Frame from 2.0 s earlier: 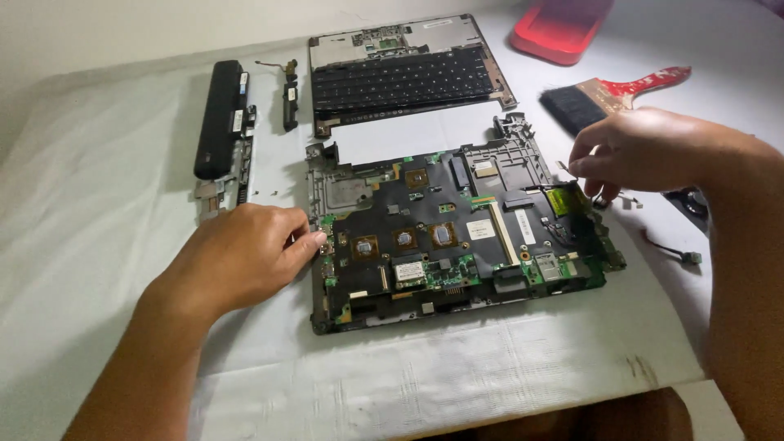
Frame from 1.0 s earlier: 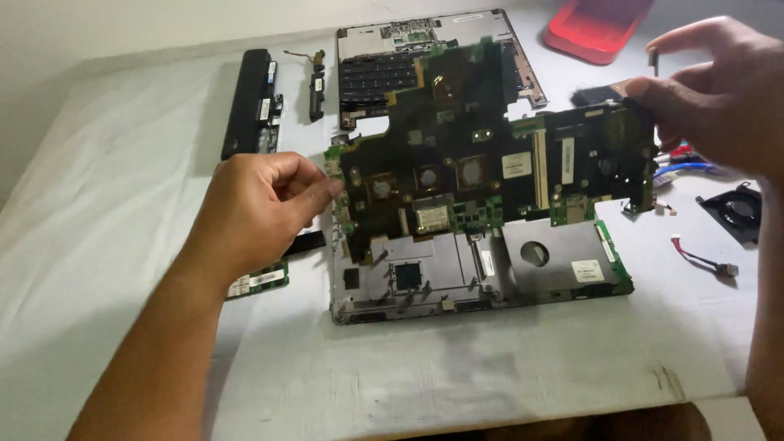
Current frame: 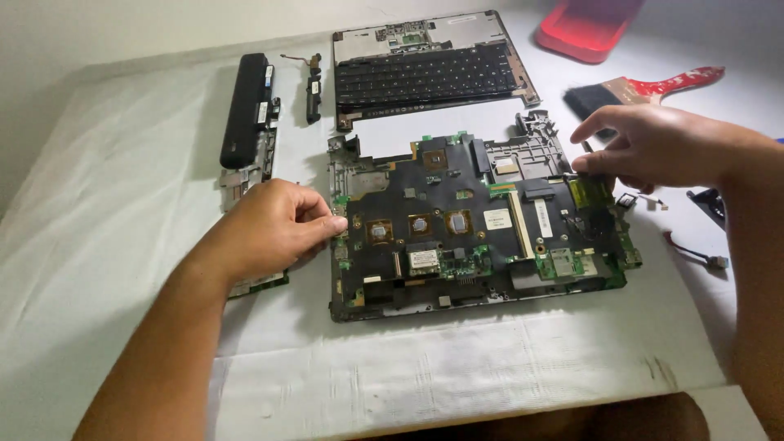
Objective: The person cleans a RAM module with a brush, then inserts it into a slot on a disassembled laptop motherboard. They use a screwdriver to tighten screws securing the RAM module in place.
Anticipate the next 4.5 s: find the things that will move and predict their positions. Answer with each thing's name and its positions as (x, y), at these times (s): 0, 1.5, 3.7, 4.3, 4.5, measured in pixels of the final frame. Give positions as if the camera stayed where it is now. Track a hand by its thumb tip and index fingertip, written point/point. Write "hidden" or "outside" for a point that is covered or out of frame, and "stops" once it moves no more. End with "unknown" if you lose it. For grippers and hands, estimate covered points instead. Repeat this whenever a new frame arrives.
green RAM module: (257, 283) hidden (294, 252) (300, 265) (372, 235)
left hand: (345, 223)/(321, 248) (339, 233)/(326, 252) (269, 266)/(269, 261) (302, 276)/(272, 266) (362, 238)/(348, 253)
right hand: (582, 167)/(576, 150) (644, 203)/(634, 203) (705, 93)/(711, 94) (702, 136)/(696, 143) (669, 102)/(660, 104)

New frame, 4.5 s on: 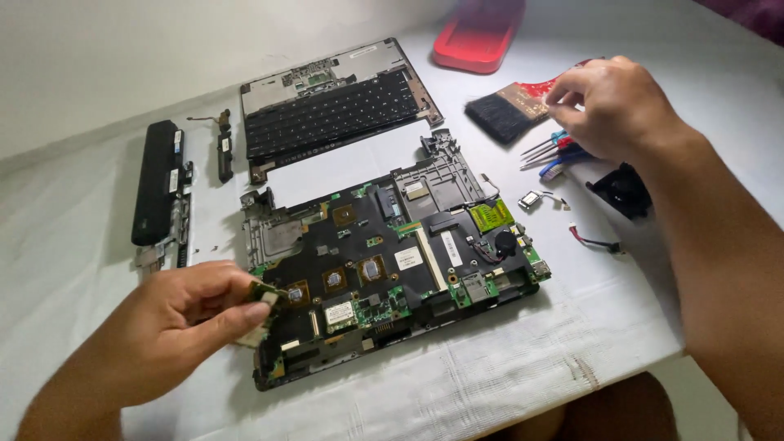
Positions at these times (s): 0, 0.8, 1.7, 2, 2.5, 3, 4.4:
red-handled paintbrush: (530, 100) (532, 60) (446, 194) (450, 195) (440, 217) (450, 197) (455, 226)
green RAM module: (260, 314) (358, 241) (340, 221) (339, 220) (345, 225) (361, 243) (339, 258)
left hand: (264, 309)/(252, 329) (363, 270)/(356, 203) (336, 246)/(317, 193) (328, 247)/(324, 187) (326, 257)/(333, 191) (344, 245)/(380, 216) (362, 262)/(357, 240)
right hand: (555, 106)/(550, 108) (520, 65)/(534, 45) (434, 230)/(409, 177) (442, 234)/(418, 177) (417, 251)/(394, 205) (437, 233)/(413, 182) (442, 237)/(421, 204)

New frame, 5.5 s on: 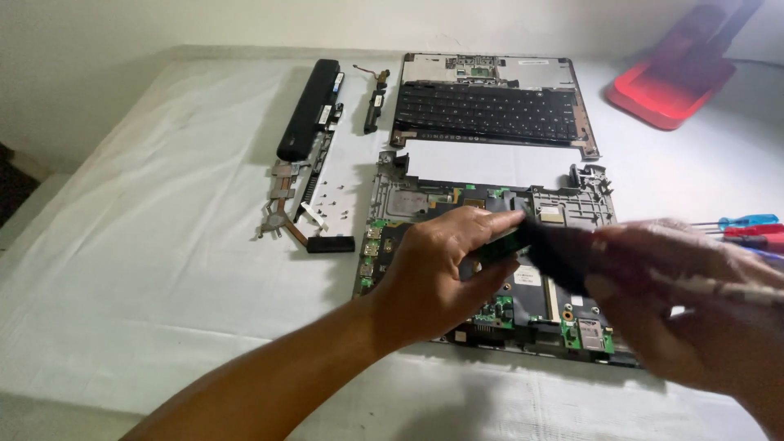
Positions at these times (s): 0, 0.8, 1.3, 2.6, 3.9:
red-handled paintbrush: (637, 272) (676, 236) (664, 263) (693, 229) (689, 241)
green RAM module: (502, 246) (509, 230) (504, 243) (535, 278) (508, 245)
left hand: (516, 260)/(523, 212) (517, 256)/(521, 215) (495, 265)/(519, 206) (524, 280)/(540, 208) (505, 261)/(517, 204)
right hand: (605, 275)/(600, 231) (647, 244)/(667, 192) (642, 278)/(641, 232) (682, 244)/(706, 177) (666, 258)/(668, 211)

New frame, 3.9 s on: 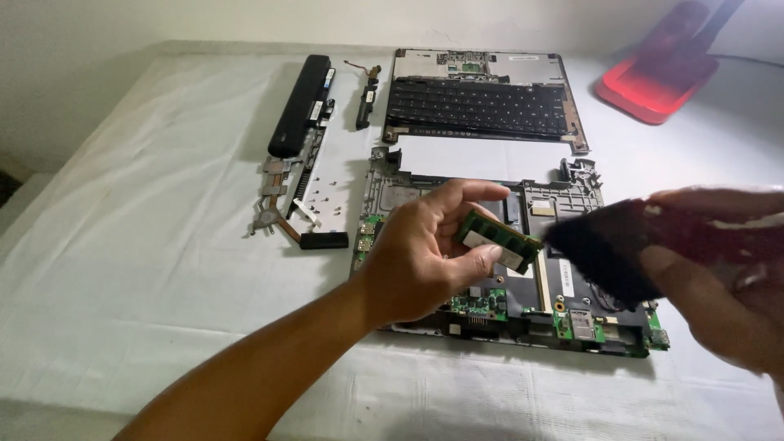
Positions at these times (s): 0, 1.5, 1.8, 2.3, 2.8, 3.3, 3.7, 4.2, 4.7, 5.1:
red-handled paintbrush: (674, 235) (742, 155) (776, 135) (710, 160) (692, 176) (682, 175) stops
green RAM module: (500, 241) (507, 232) (512, 243) (519, 256) (514, 264) (510, 263) (520, 250) (524, 257) (526, 256) (522, 266)
left hand: (497, 257)/(508, 202) (500, 244)/(508, 205) (506, 262)/(514, 238) (515, 273)/(523, 222) (503, 275)/(522, 218) (509, 254)/(519, 217) (506, 248)/(509, 201) (513, 270)/(508, 214) (512, 275)/(520, 223) (495, 247)/(514, 219)
right hand: (651, 253)/(653, 207) (716, 165)/(740, 137) (761, 128)/(759, 122) (700, 170)/outside (692, 179)/(727, 179) (536, 289)/(530, 275) (545, 248)/(558, 289) (533, 254)/(542, 253) (521, 275)/(556, 264) (536, 262)/(539, 269)

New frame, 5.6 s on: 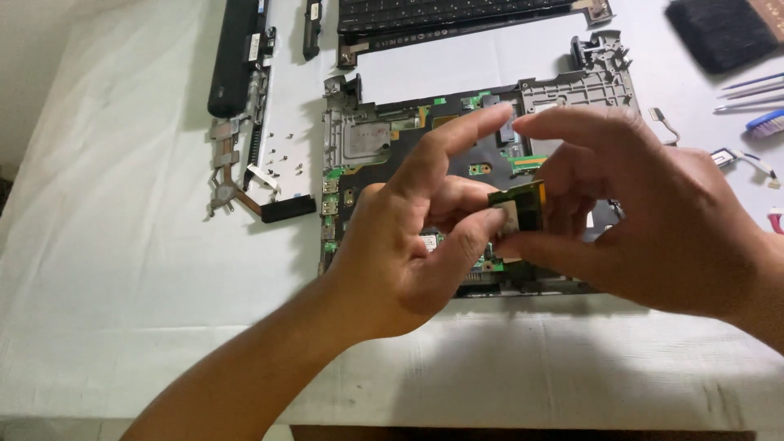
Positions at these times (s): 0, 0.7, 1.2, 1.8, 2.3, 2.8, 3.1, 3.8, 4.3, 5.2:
green RAM module: (519, 211) (539, 176) (530, 190) (524, 190) (539, 186) (529, 205) (519, 198) (512, 194) (530, 149) (554, 146)
left hand: (494, 215)/(502, 107) (476, 209)/(500, 175) (508, 213)/(509, 186) (492, 208)/(501, 195) (524, 240)/(514, 158) (494, 220)/(513, 195) (496, 215)/(511, 193) (491, 201)/(488, 150) (441, 213)/(440, 142) (413, 284)/(398, 168)
right hand: (511, 253)/(528, 126) (575, 155)/(602, 158) (531, 207)/(571, 179) (522, 214)/(541, 176) (521, 210)/(546, 148) (526, 220)/(539, 195) (533, 204)/(528, 189) (513, 229)/(524, 174) (541, 184)/(551, 108) (564, 194)/(571, 137)

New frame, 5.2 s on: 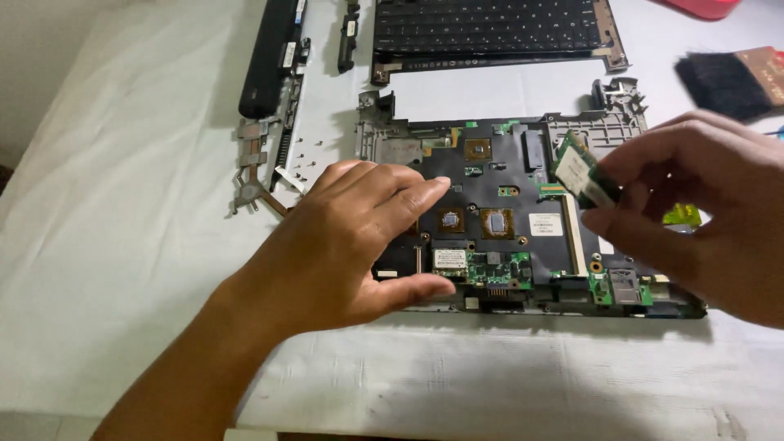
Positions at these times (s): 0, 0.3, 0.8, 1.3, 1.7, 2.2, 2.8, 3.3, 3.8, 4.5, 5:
green RAM module: (586, 175) (542, 210) (548, 226) (550, 233) (544, 233) (559, 237) (576, 238) (569, 239) stops
left hand: (449, 295)/(443, 182) (534, 226)/(531, 151) (550, 214)/(555, 188) (555, 273)/(553, 192) (547, 283)/(540, 195) (561, 284)/(549, 207) (578, 282)/(571, 205) (572, 284)/(559, 208) (577, 287)/(550, 214) (580, 285)/(554, 218) (554, 280)/(558, 221)
right hand: (593, 220)/(603, 169) (545, 253)/(562, 193) (599, 182)/(591, 164) (609, 176)/(607, 152) (602, 181)/(612, 152) (600, 181)/(609, 154) (604, 182)/(609, 154) (604, 183)/(605, 154) (598, 191)/(601, 153) (595, 194)/(599, 160) (597, 198)/(586, 170)

